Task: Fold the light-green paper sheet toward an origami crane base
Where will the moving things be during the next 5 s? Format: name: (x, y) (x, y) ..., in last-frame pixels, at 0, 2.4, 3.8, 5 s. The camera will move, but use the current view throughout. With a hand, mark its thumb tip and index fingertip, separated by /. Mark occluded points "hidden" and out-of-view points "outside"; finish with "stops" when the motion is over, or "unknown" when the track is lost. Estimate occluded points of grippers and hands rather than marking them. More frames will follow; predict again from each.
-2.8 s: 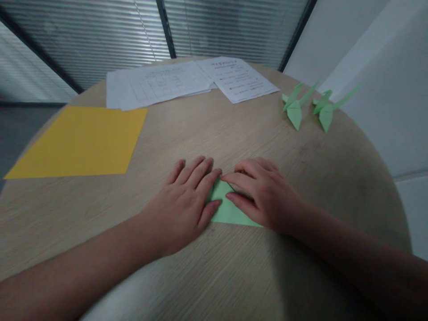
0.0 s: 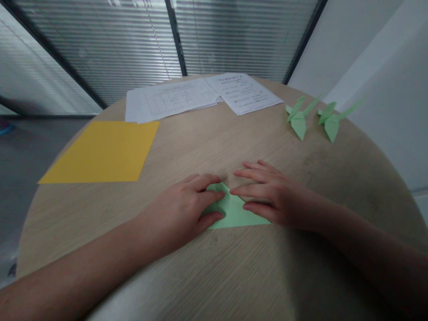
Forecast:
light-green folded paper sheet: (229, 210) (231, 208) (222, 226) (235, 227)
left hand: (219, 211)/(226, 199) (221, 210)/(226, 197) (225, 205)/(235, 195) (204, 207)/(200, 217)
right hand: (246, 203)/(230, 195) (276, 203)/(278, 214) (244, 189)/(243, 191) (241, 184)/(237, 161)

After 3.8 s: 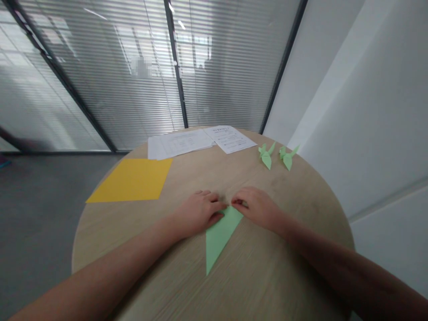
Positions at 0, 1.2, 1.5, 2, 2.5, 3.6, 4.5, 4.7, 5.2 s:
light-green folded paper sheet: (219, 234) (229, 233) (230, 232) (230, 232) (228, 228) (221, 217) (228, 204) (229, 203) (232, 221)
left hand: (221, 216)/(228, 209) (206, 215)/(203, 224) (206, 214)/(209, 220) (219, 233)/(230, 222) (218, 234)/(228, 221) (212, 206)/(204, 205) (217, 211)/(212, 204) (216, 211)/(212, 205) (213, 209)/(211, 204)
right hand: (234, 204)/(234, 206) (232, 202)/(229, 185) (234, 201)/(230, 182) (242, 197)/(233, 178) (257, 191)/(247, 174) (239, 214)/(230, 201) (239, 193)/(230, 179) (240, 186)/(235, 174) (234, 201)/(230, 181)

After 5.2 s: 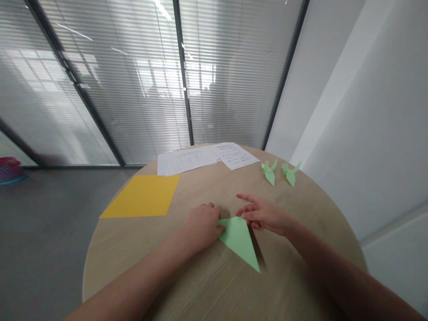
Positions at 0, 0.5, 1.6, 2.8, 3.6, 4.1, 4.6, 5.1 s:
light-green folded paper sheet: (239, 238) (240, 238) (237, 230) (238, 226) (228, 218) (222, 199) (226, 204) (234, 200)
left hand: (220, 225)/(218, 220) (229, 224)/(228, 218) (234, 214)/(230, 222) (231, 214)/(221, 224) (226, 198)/(224, 205) (211, 183)/(208, 191) (216, 187)/(217, 193) (225, 206)/(229, 197)
right hand: (241, 217)/(236, 196) (243, 222)/(235, 191) (237, 211)/(238, 214) (239, 205)/(239, 208) (245, 213)/(247, 215) (257, 194)/(257, 195) (229, 213)/(226, 208) (236, 205)/(232, 202)

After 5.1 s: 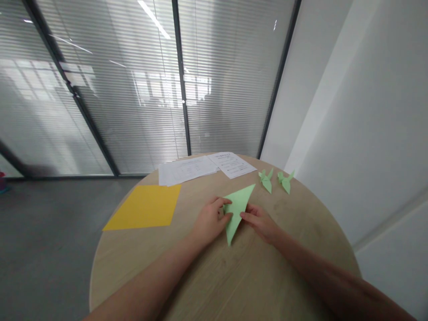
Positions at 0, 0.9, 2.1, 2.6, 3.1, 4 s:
light-green folded paper sheet: (236, 209) (239, 218) (243, 209) (249, 206) (249, 206) (223, 198)
left hand: (228, 214)/(231, 206) (239, 232)/(236, 224) (231, 221)/(237, 203) (229, 221)/(239, 196) (234, 216)/(240, 201) (218, 198)/(220, 201)
right hand: (238, 213)/(234, 210) (241, 221)/(241, 216) (239, 217)/(234, 209) (233, 210)/(228, 199) unknown

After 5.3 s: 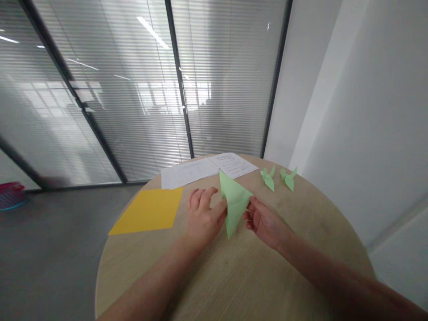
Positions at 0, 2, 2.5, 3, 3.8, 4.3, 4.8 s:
light-green folded paper sheet: (234, 200) (237, 211) (232, 213) (243, 218) (239, 228) (241, 218) (242, 230)
left hand: (224, 204)/(226, 203) (243, 218)/(245, 233) (238, 220)/(240, 233) (241, 229)/(250, 224) (251, 238)/(261, 226) (238, 242)/(252, 243) (231, 213)/(233, 221)
right hand: (247, 197)/(248, 202) (247, 198)/(240, 207) (245, 201)/(238, 210) (249, 198)/(234, 205) (247, 201)/(235, 204) (249, 198)/(239, 200) (244, 206)/(237, 206)

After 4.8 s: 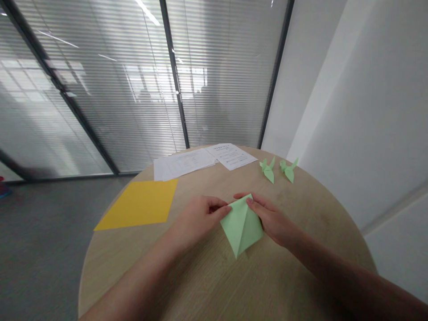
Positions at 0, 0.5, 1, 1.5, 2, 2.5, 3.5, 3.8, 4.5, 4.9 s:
light-green folded paper sheet: (241, 224) (238, 222) (234, 232) (233, 209) (242, 192) (237, 211) (234, 230) (231, 231) (232, 231) (236, 245)
left hand: (229, 206)/(231, 214) (228, 204)/(227, 215) (231, 207)/(231, 204) (221, 193)/(215, 196) (228, 196)/(219, 198) (230, 214)/(236, 202) (238, 213)/(235, 222) (236, 210)/(238, 213) (237, 210)/(234, 218) (239, 211)/(235, 216)
right hand: (243, 199)/(236, 199) (240, 206)/(235, 199) (234, 227)/(228, 219) (250, 186)/(239, 204) (243, 200)/(239, 190) (241, 220)/(243, 221) (240, 234)/(249, 238) (241, 231)/(250, 240) (241, 231)/(251, 241) (248, 210)/(245, 227)

